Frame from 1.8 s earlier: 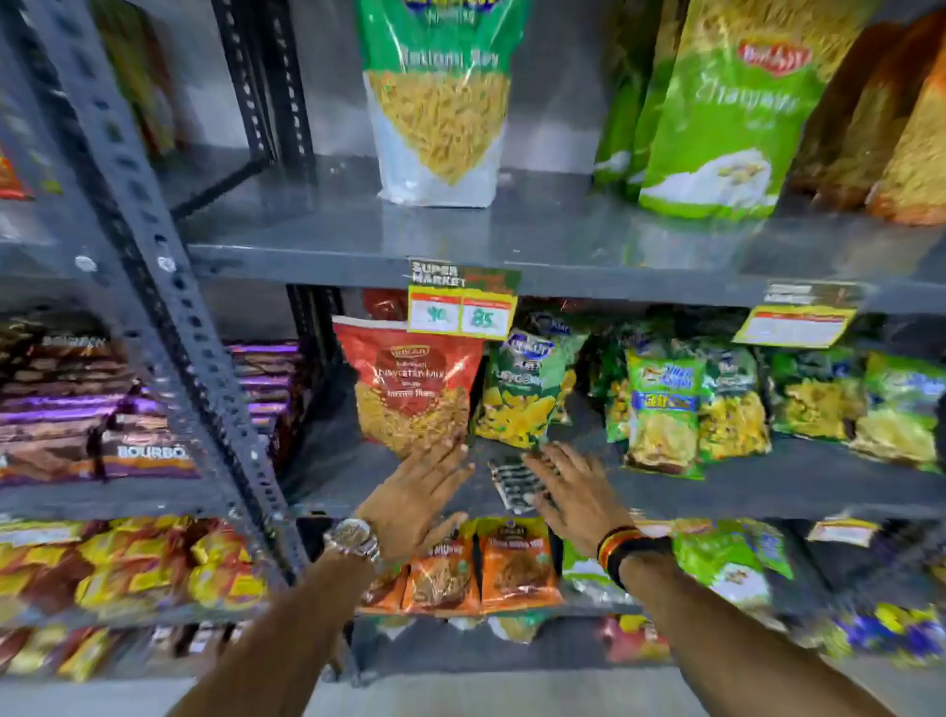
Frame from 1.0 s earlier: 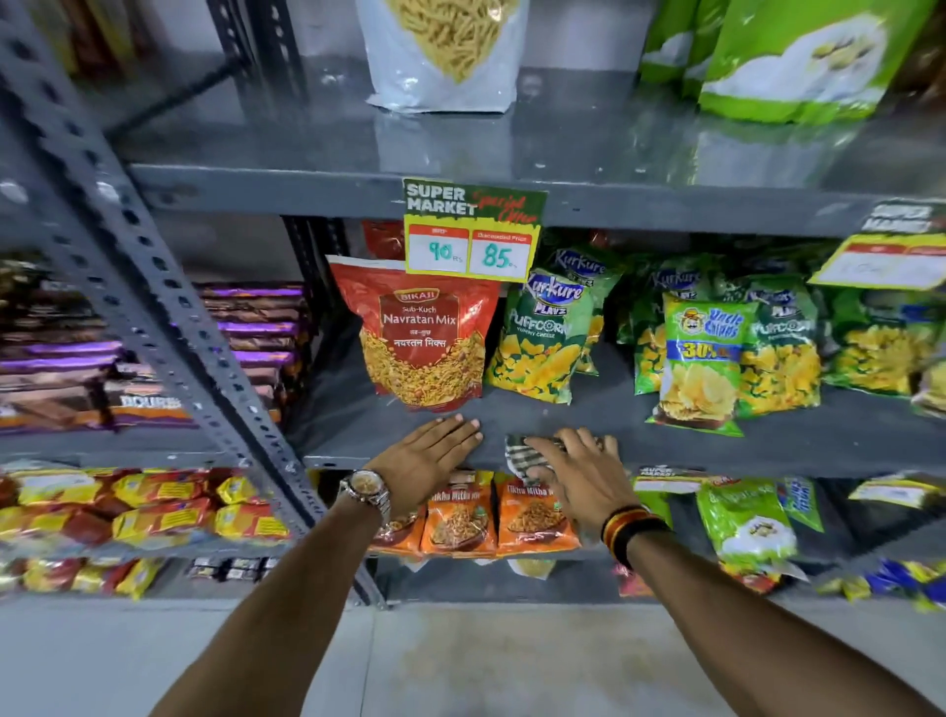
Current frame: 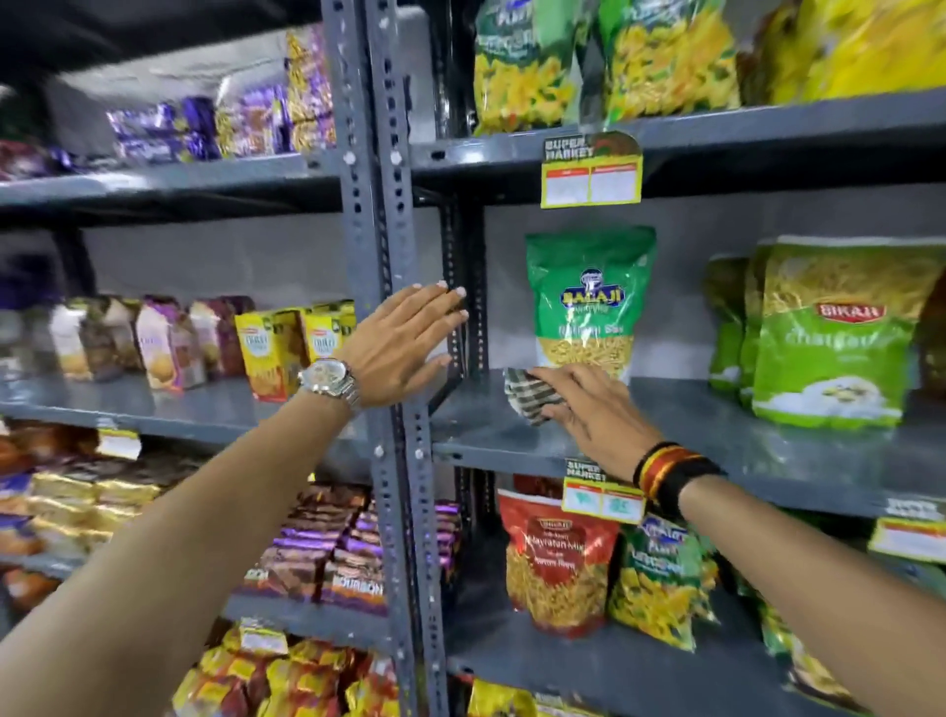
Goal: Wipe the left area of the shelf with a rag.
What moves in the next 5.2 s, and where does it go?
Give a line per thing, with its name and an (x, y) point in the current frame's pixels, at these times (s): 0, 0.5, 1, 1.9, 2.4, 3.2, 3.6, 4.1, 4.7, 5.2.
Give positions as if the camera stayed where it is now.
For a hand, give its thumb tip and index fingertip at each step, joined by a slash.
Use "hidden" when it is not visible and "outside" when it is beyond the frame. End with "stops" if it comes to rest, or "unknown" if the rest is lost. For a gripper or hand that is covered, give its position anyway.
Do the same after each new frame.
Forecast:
checkered rag: (531, 393) (458, 374) (475, 363) (466, 388) (455, 403) (463, 406) (482, 416) (497, 437) (506, 443) (465, 414)
left hand: (449, 353)/(459, 310) (433, 346)/(455, 304) stops
right hand: (556, 406)/(536, 370) (474, 379)/(464, 355) (478, 368)/(475, 368) (470, 392)/(463, 384) (460, 403)/(448, 396) (468, 406)/(454, 399) (489, 415)/(474, 407) (511, 439)/(492, 431) (523, 444)/(503, 434) (474, 413)/(464, 401)

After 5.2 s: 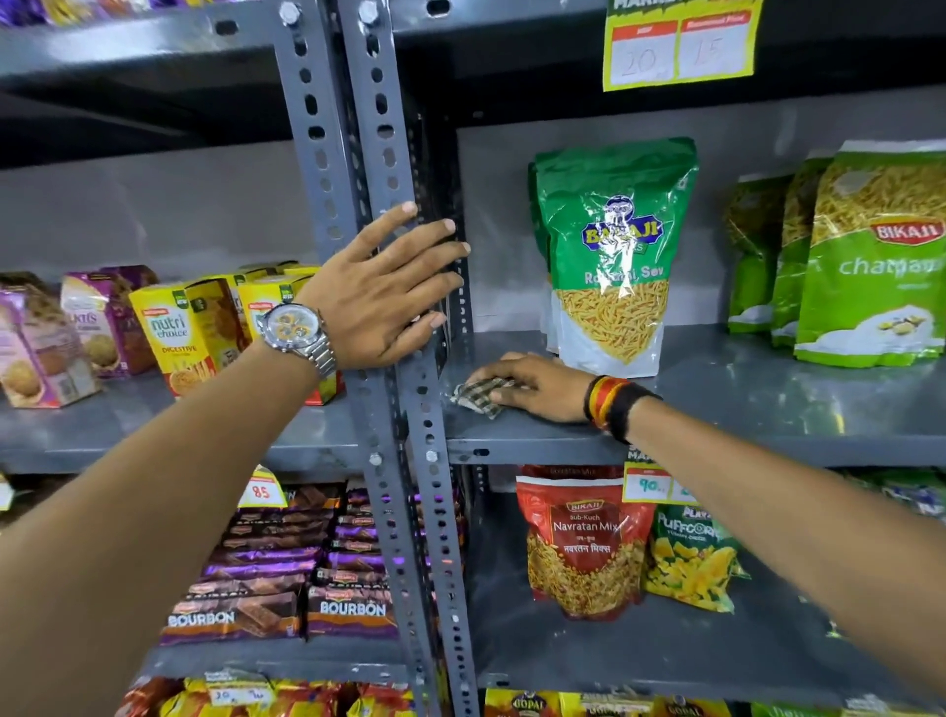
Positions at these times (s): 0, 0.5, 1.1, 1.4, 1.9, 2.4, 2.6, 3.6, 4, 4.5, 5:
checkered rag: (480, 395) (588, 374) (665, 415) (625, 384) (614, 376) (586, 377) (585, 386) (586, 401) (663, 378) (613, 385) (676, 387)
right hand: (493, 392)/(474, 378) (601, 375)/(578, 363) (687, 411)/(652, 403) (631, 381)/(616, 368) (620, 368)/(610, 363) (592, 368)/(584, 367) (589, 377)/(577, 376) (596, 392)/(573, 382) (674, 370)/(654, 359) (621, 377)/(599, 368) (685, 384)/(661, 372)

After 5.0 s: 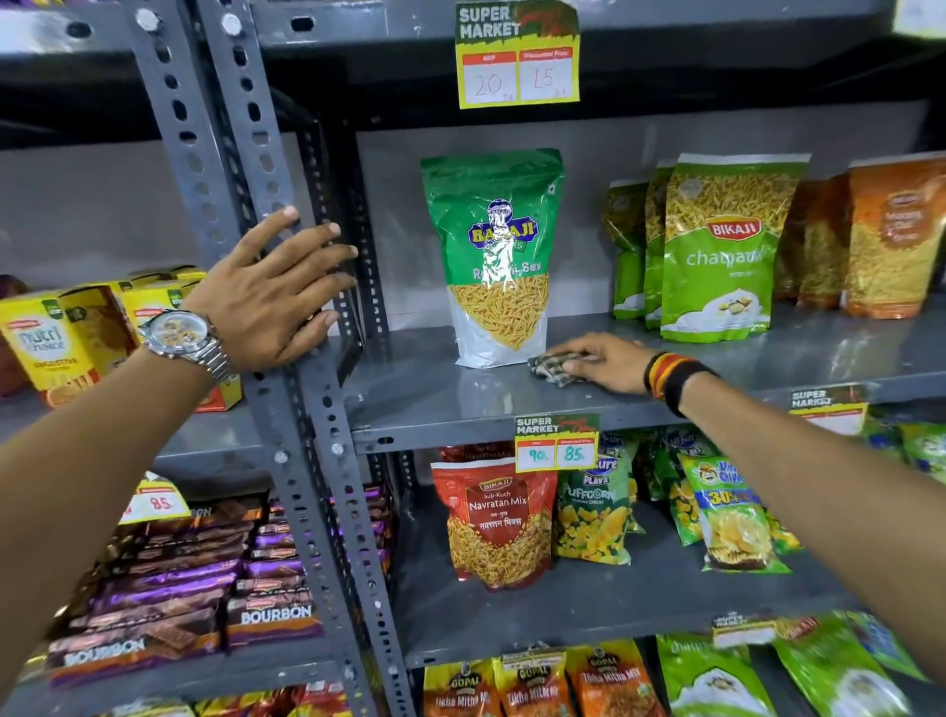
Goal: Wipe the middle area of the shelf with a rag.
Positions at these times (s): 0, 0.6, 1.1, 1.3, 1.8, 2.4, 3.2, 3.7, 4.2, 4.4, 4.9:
checkered rag: (557, 368) (591, 366) (658, 332) (609, 319) (555, 307) (596, 348) (590, 357) (604, 338) (608, 346) (595, 374) (689, 379)
left hand: (333, 306)/(341, 263) (539, 416)/(535, 382) (550, 418)/(554, 382) (545, 419)/(558, 377) (547, 420)/(563, 374) (545, 422)/(560, 376) (549, 420)/(553, 374) (548, 421)/(551, 375) stops
right hand: (563, 365)/(546, 356) (595, 363)/(577, 356) (672, 329)/(646, 319) (619, 316)/(601, 309) (564, 306)/(551, 304) (605, 345)/(582, 341) (597, 349)/(574, 352) (617, 339)/(594, 335) (620, 347)/(595, 339) (607, 373)/(582, 366) (704, 379)/(678, 376)

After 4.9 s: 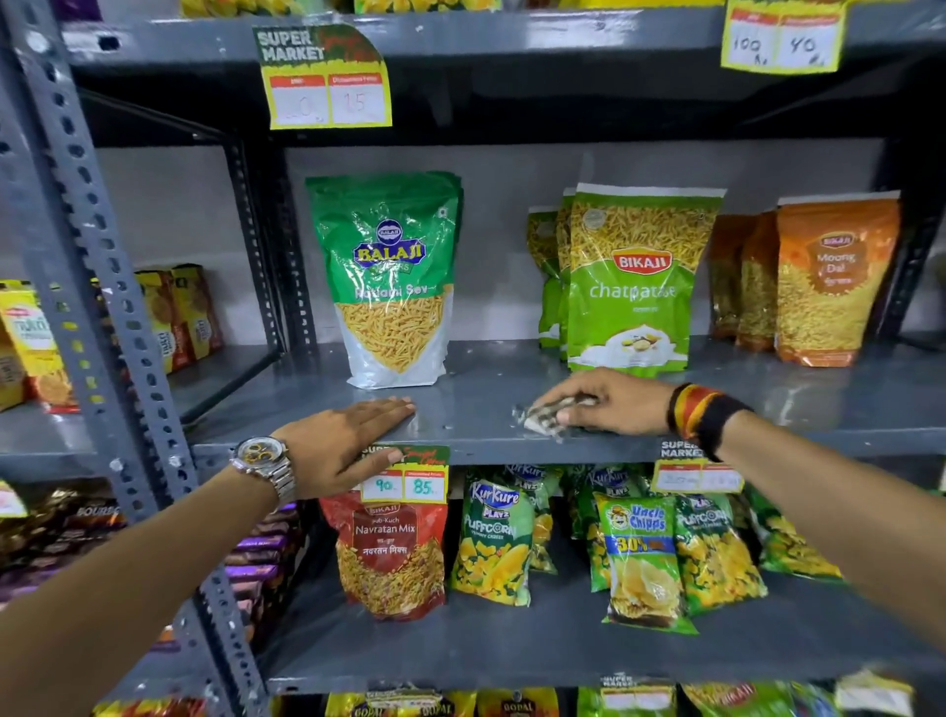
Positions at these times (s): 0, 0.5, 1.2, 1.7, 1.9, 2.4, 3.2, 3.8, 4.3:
checkered rag: (550, 417) (568, 392) (590, 397) (638, 418) (682, 364) (647, 395) (692, 389) (703, 406) (772, 437)
left hand: (396, 450)/(409, 399) (421, 448)/(428, 398) (536, 445)/(538, 401) (533, 446)/(541, 401) (535, 444)/(543, 399) (533, 445)/(542, 401) (613, 442)/(605, 395) (610, 445)/(606, 399) (708, 447)/(688, 398)
right hand: (562, 419)/(541, 413) (580, 391)/(557, 383) (600, 390)/(583, 382) (653, 413)/(628, 407) (693, 364)/(667, 352) (654, 391)/(635, 387) (697, 384)/(675, 376) (713, 402)/(686, 393) (793, 426)/(760, 417)

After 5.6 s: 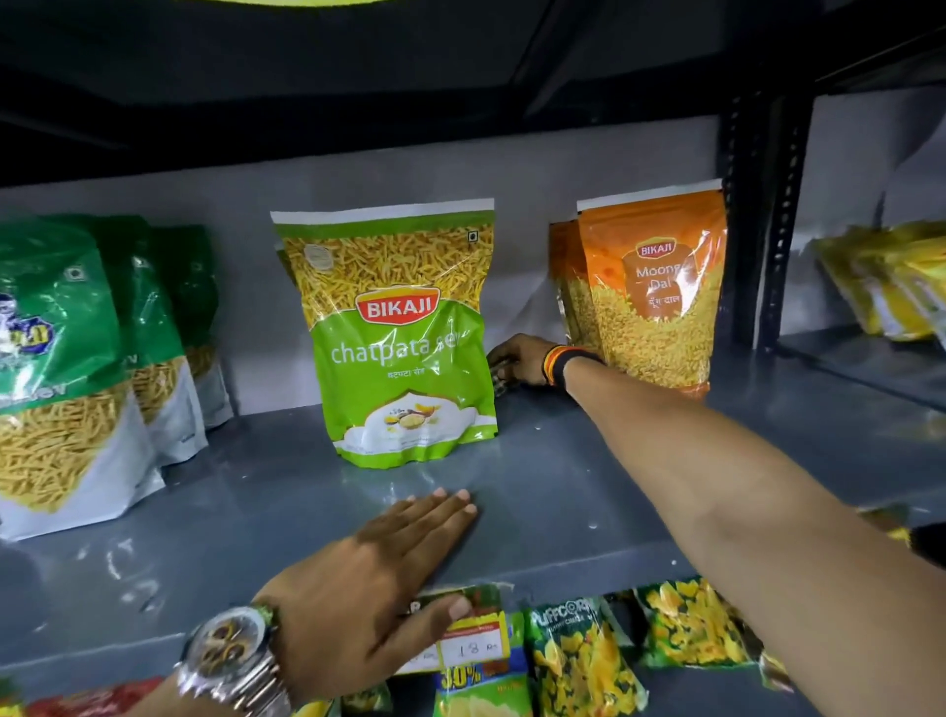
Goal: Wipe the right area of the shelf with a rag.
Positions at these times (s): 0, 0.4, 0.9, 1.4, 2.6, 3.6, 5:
checkered rag: (500, 377) (503, 397) (531, 426) (512, 437) (515, 440) (646, 432) (726, 405)
left hand: (458, 596)/(469, 497) (459, 593)/(473, 497) (455, 599)/(460, 495) (437, 600)/(445, 497) (438, 601)/(442, 498) (581, 569)/(555, 477) (746, 537)/(686, 455)
right hand: (510, 375)/(494, 373) (513, 398)/(496, 389) (543, 423)/(518, 414) (515, 434)/(492, 425) (522, 447)/(497, 433) (659, 433)/(623, 419) (736, 402)/(705, 391)

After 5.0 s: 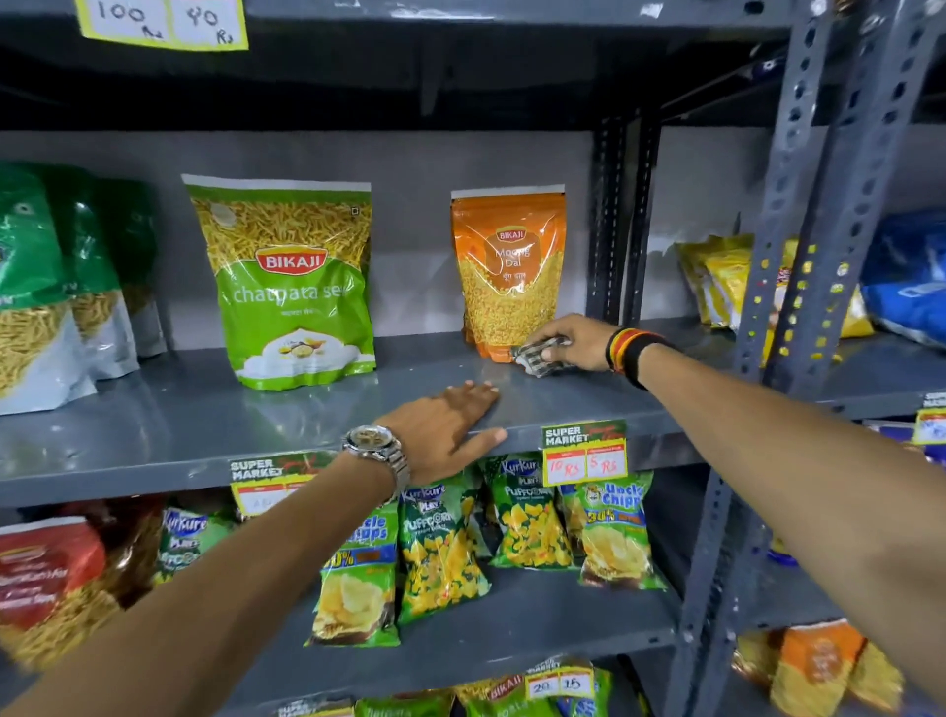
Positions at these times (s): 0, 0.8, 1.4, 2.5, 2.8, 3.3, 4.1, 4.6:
checkered rag: (541, 356) (571, 381) (616, 401) (566, 328) (584, 342) (637, 359) (615, 347) (562, 361)
left hand: (501, 431)/(494, 386) (505, 433)/(499, 387) (517, 434)/(508, 387) (562, 429)/(565, 375) (560, 431)/(564, 378) (547, 429)/(531, 379) (527, 429)/(519, 379) (509, 430)/(499, 383)
right hand: (545, 354)/(530, 346) (578, 381)/(559, 373) (624, 404)/(596, 392) (573, 330)/(563, 324) (593, 345)/(581, 336) (652, 359)/(643, 360) (624, 339)/(613, 326) (568, 361)/(556, 351)

